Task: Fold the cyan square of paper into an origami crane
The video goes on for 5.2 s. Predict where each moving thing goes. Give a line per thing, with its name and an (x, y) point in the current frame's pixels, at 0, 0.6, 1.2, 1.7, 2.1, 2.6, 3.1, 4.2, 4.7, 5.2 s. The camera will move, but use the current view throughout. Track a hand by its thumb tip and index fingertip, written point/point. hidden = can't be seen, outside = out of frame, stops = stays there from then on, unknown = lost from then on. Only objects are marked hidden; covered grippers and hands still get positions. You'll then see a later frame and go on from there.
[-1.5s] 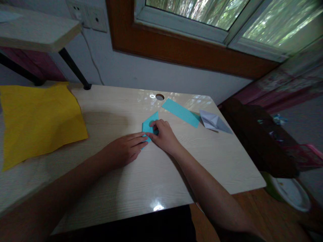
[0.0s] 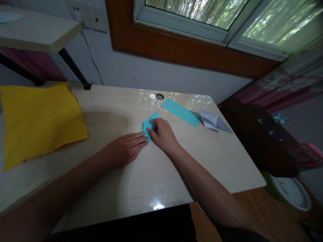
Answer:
left hand: (139, 150)/(149, 144) (137, 147)/(146, 140) (139, 138)/(146, 130) (135, 140)/(144, 134) (130, 150)/(143, 148) (129, 154)/(142, 154) (139, 143)/(147, 139) (142, 134)/(145, 124) (140, 144)/(148, 140) (138, 146)/(147, 142)
right hand: (149, 129)/(150, 123) (147, 132)/(149, 122) (147, 132)/(150, 122) (147, 132)/(150, 122) (147, 132)/(149, 122) (147, 132)/(150, 121) (148, 131)/(150, 120) (150, 126)/(152, 120) (151, 126)/(153, 121) (155, 125)/(155, 125)

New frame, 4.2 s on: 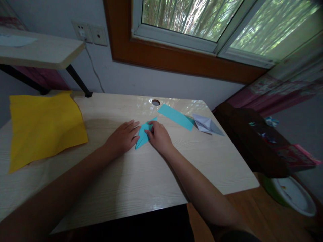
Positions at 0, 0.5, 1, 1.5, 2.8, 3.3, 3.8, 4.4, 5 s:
folded cyan origami paper: (144, 132) (145, 131) (147, 130) (148, 130) (149, 130) (150, 130) (147, 130) stops
left hand: (139, 138)/(142, 128) (137, 147)/(145, 143) (136, 149)/(144, 146) (139, 151)/(148, 146) (138, 152)/(148, 149) (138, 153)/(149, 145) (141, 147)/(147, 138) (141, 137)/(145, 129) (140, 139)/(144, 128)
right hand: (147, 131)/(148, 125) (148, 130)/(150, 125) (152, 129)/(152, 129) (151, 133)/(151, 129) (154, 128)/(157, 127) (159, 126)/(159, 125) (147, 132)/(149, 128) (148, 131)/(149, 127) (151, 130)/(151, 129)

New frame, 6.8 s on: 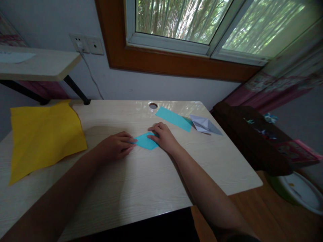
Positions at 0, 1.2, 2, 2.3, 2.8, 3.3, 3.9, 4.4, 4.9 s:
folded cyan origami paper: (146, 141) (144, 142) (144, 140) (142, 142) (140, 140) stops
left hand: (131, 148)/(138, 147) (132, 145)/(135, 137) (132, 132)/(130, 125) (131, 132)/(131, 128) (133, 135)/(131, 130) (131, 131)/(130, 134) (132, 133)/(130, 136) (135, 142)/(136, 136) (134, 140)/(135, 136)
right hand: (149, 137)/(148, 130) (150, 138)/(145, 133) (150, 133)/(147, 132) (147, 140)/(143, 138) (143, 144)/(142, 142) (143, 143)/(143, 143) (138, 148)/(142, 139) (144, 139)/(145, 140) (144, 139)/(146, 140)

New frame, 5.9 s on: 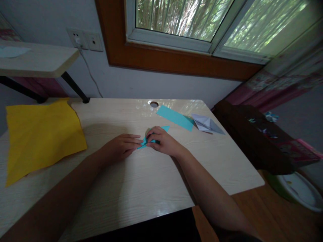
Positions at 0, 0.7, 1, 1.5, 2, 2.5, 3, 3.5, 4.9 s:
left hand: (134, 149)/(144, 148) (135, 152)/(143, 150) (134, 151)/(144, 150) (136, 152)/(143, 151) (138, 155)/(145, 151) (140, 157)/(145, 151) (136, 157)/(139, 160) (136, 152)/(138, 153) (135, 143)/(138, 135)
right hand: (147, 146)/(147, 144) (147, 142)/(148, 142) (148, 142)/(148, 142) (154, 140)/(152, 131) (157, 137)/(152, 129) (158, 136)/(149, 132) (157, 135)/(150, 129) (161, 129)/(158, 130) (145, 148)/(149, 147)

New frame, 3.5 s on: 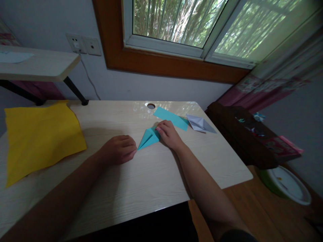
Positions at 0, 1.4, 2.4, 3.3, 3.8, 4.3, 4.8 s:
folded cyan origami paper: (150, 137) (142, 136) stops
left hand: (134, 151)/(137, 152) (133, 143)/(136, 135) (134, 142)/(134, 136) stops
right hand: (158, 129)/(155, 130) (143, 147)/(147, 146) (143, 147)/(148, 147) (144, 144)/(143, 142) (144, 142)/(143, 144) (146, 146)/(144, 145) (147, 137)/(140, 134)

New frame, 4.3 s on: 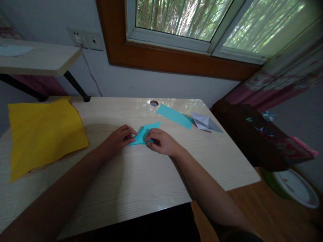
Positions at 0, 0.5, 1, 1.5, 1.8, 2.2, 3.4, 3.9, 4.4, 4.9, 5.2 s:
left hand: (134, 139)/(137, 136) (134, 139)/(136, 136) (134, 138)/(136, 136) (134, 137)/(136, 135) (134, 138)/(136, 137) (133, 139)/(137, 137) (138, 145)/(140, 142) (137, 143)/(136, 143) (139, 144)/(139, 143) (139, 143)/(141, 139) (139, 143)/(140, 140)
right hand: (148, 144)/(146, 144) (150, 135)/(143, 132) (148, 136)/(141, 131) (146, 138)/(141, 134) (143, 140)/(142, 138) (144, 137)/(143, 137) (146, 135)/(145, 134) (145, 140)/(146, 140) (146, 139)/(146, 140) (156, 129)/(157, 130) (153, 130)/(155, 129)

